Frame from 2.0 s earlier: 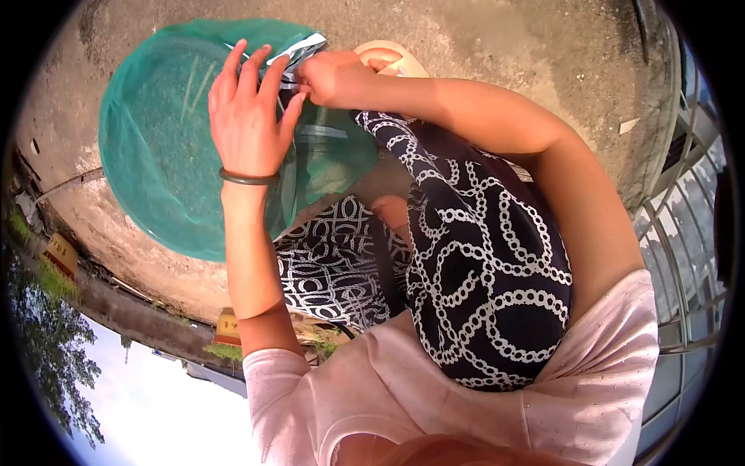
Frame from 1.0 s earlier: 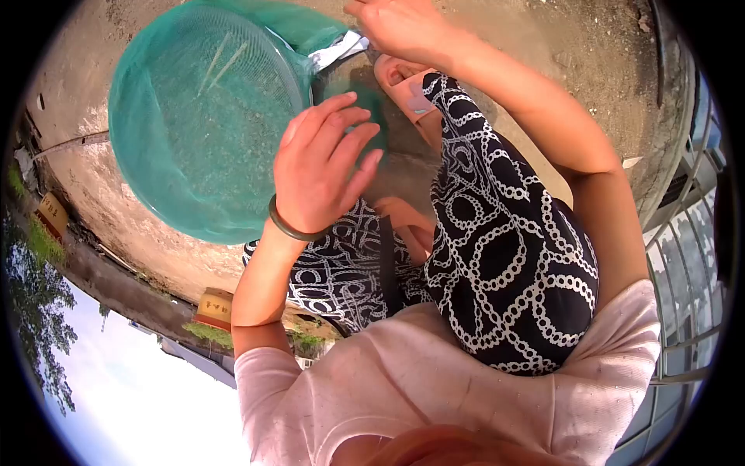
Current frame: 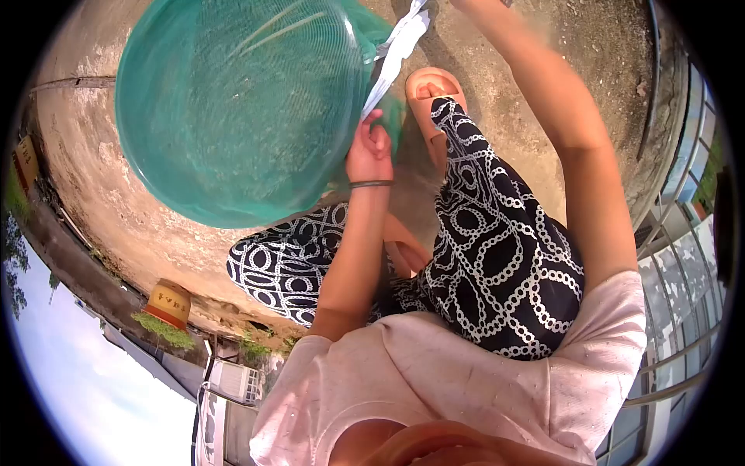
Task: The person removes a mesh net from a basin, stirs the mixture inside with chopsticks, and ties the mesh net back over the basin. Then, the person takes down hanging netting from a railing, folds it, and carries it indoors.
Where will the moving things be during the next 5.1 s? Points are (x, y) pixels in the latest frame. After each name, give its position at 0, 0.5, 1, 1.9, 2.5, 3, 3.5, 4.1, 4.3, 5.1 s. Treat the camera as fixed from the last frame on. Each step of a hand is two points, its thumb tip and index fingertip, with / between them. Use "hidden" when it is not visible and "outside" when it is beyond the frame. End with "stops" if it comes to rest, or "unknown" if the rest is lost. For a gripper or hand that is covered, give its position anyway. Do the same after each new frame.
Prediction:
green mesh net: (247, 103) (247, 103) (252, 136) (270, 13) outside (152, 41) stops
white cloth strip: (393, 56) (274, 240) (232, 234) (231, 243) stops
pair of wooden chopsticks: (277, 28) (277, 28) (277, 28) (277, 28) (277, 28) (257, 52) (248, 94) (264, 56) (268, 19) (219, 120)
left hand: (355, 119)/(365, 112) (245, 262)/(250, 255) (247, 241)/(250, 230) unknown
right hand: outside (374, 99)/(366, 79) (363, 202)/(369, 190) unknown

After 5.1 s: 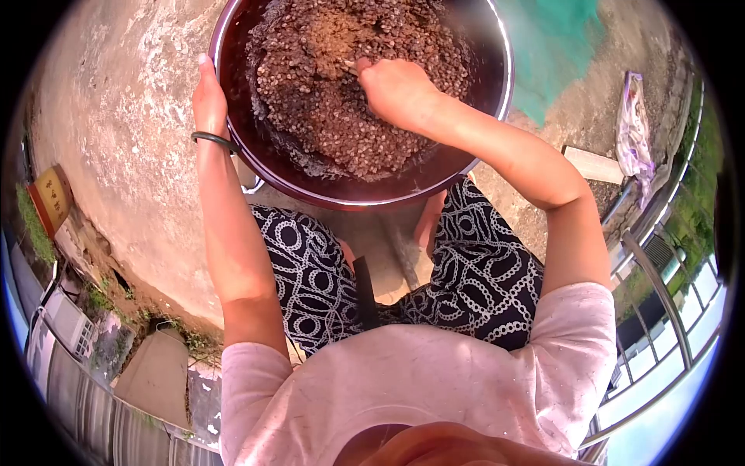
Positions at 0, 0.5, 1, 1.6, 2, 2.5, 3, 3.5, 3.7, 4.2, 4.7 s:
pair of wooden chopsticks: (354, 66) (453, 35) (360, 80) (369, 88) (448, 47) (436, 95) (407, 35) (414, 49) (374, 85) (445, 119) (406, 133)
left hand: (202, 57)/(228, 64) (203, 57)/(228, 66) (204, 56)/(226, 73) (215, 56)/(225, 78) (214, 59)/(227, 81) (210, 56)/(225, 72) (212, 58)/(224, 78) (209, 57)/(225, 76) (209, 56)/(225, 73) stops
right hand: (377, 87)/(376, 82) (471, 56)/(473, 54) (415, 105)/(393, 78) (401, 95)/(383, 81) (462, 58)/(461, 52) (440, 99)/(447, 113) (423, 42)/(428, 38) (423, 62)/(430, 65) (381, 95)/(388, 95) (488, 139)/(482, 126) (429, 139)/(425, 133)

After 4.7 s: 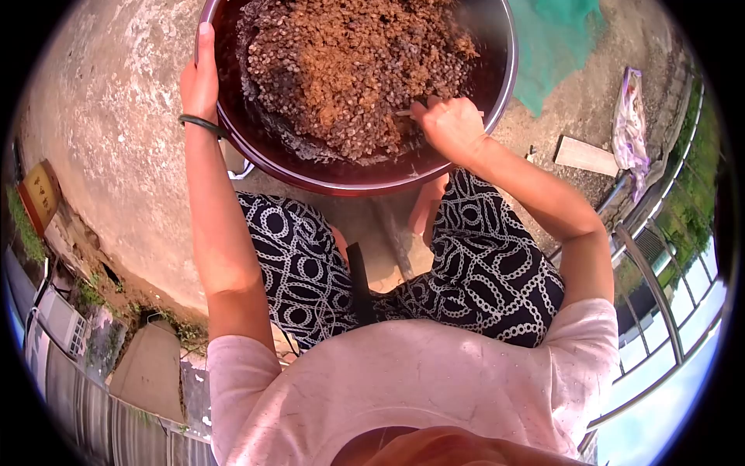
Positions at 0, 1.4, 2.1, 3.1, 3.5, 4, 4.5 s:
pair of wooden chopsticks: (403, 113) (365, 126) hidden (470, 45) (412, 76) (466, 93) (434, 53)
right hand: (428, 119)/(424, 112) (420, 128)/(425, 120) outside/(381, 2) (488, 52)/(487, 55) (460, 93)/(460, 92) (485, 107)/(486, 106) (464, 65)/(459, 58)

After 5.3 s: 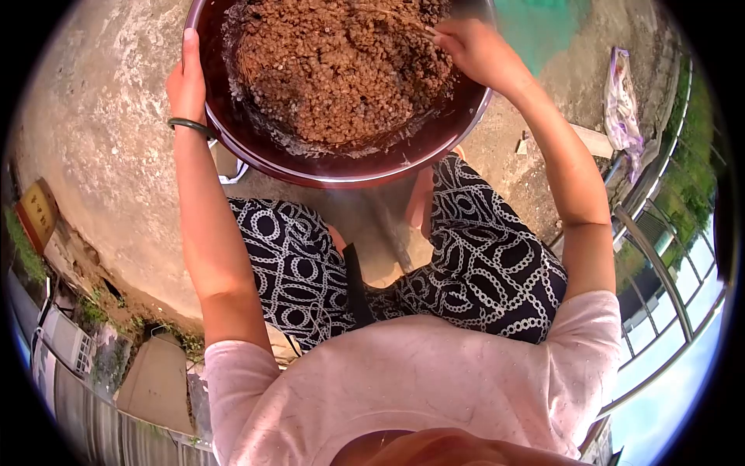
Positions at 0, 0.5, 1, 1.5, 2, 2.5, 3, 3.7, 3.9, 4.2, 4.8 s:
pair of wooden chopsticks: (414, 23) (349, 85) outside (334, 61) (300, 58) outside (349, 82) (388, 40) (378, 84) (445, 29) (426, 56)
left hand: (188, 34)/(206, 54) (187, 31)/(210, 53) (188, 32)/(203, 61) (184, 32)/(201, 66) (187, 32)/(200, 69) (187, 32)/(202, 67) (184, 33)/(199, 70) (185, 33)/(201, 61) stops
right hand: (440, 36)/(439, 27) (377, 94)/(369, 88) outside (381, 57)/(378, 48) (336, 59)/(334, 58) outside/(456, 1) (400, 93)/(403, 93) (410, 54)/(410, 51) (420, 102)/(416, 96) (486, 65)/(480, 54) (331, 7)/(330, 4)

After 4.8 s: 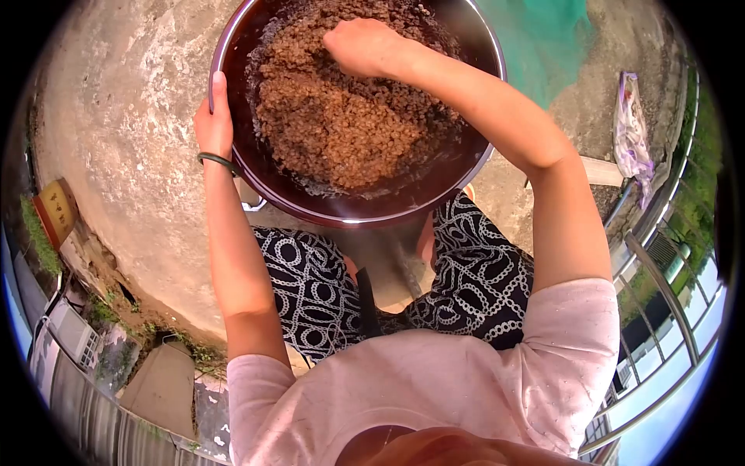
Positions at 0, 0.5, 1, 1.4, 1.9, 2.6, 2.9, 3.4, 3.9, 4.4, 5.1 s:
pair of wooden chopsticks: (435, 105) (416, 134) (403, 117) (423, 42) (455, 83) (426, 45) (458, 67) (390, 71) (437, 34) (468, 112) (462, 89)
right hand: (349, 55)/(349, 52) (476, 139)/(476, 132) (420, 123)/(417, 118) (446, 52)/(453, 56) (481, 88)/(484, 93) (456, 41)/(461, 50) (491, 73)/(490, 70) (400, 69)/(401, 74) (467, 37)/(474, 42) (477, 97)/(479, 93) (491, 90)/(494, 91)

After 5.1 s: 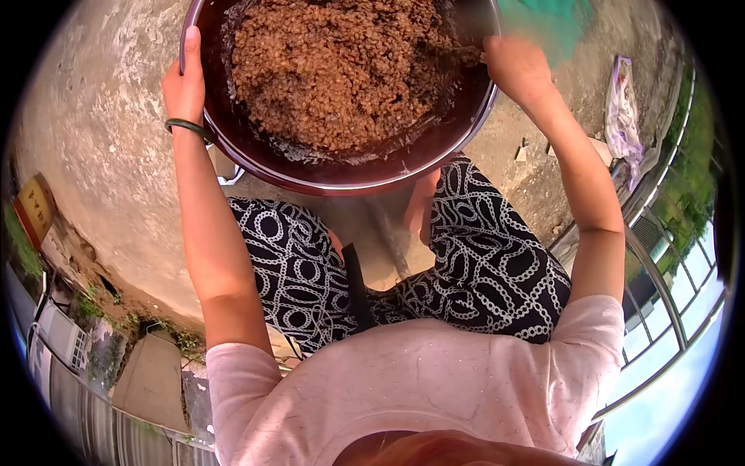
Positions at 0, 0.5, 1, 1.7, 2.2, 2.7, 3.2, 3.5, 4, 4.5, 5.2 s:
pair of wooden chopsticks: (460, 50) (421, 25) (454, 72) (417, 15) (404, 25) (405, 108) (422, 40) (453, 46) (377, 106) (365, 34) (461, 44)
left hand: (194, 32)/(201, 70) (192, 35)/(199, 74) (193, 35)/(200, 71) (190, 33)/(197, 65) (192, 33)/(199, 68) (197, 35)/(198, 70) (198, 38)/(198, 67) (195, 33)/(199, 67) (191, 35)/(194, 58) (190, 33)/(193, 54) (193, 35)/(198, 70)
right hand: (491, 53)/(494, 56) (420, 18)/(423, 28) (467, 64)/(472, 67) (430, 8)/(428, 16) (474, 22)/(474, 17) (416, 104)/(430, 114) (409, 28)/(404, 38) (486, 42)/(486, 35) (384, 97)/(383, 110) (427, 45)/(418, 36) (501, 51)/(503, 56)

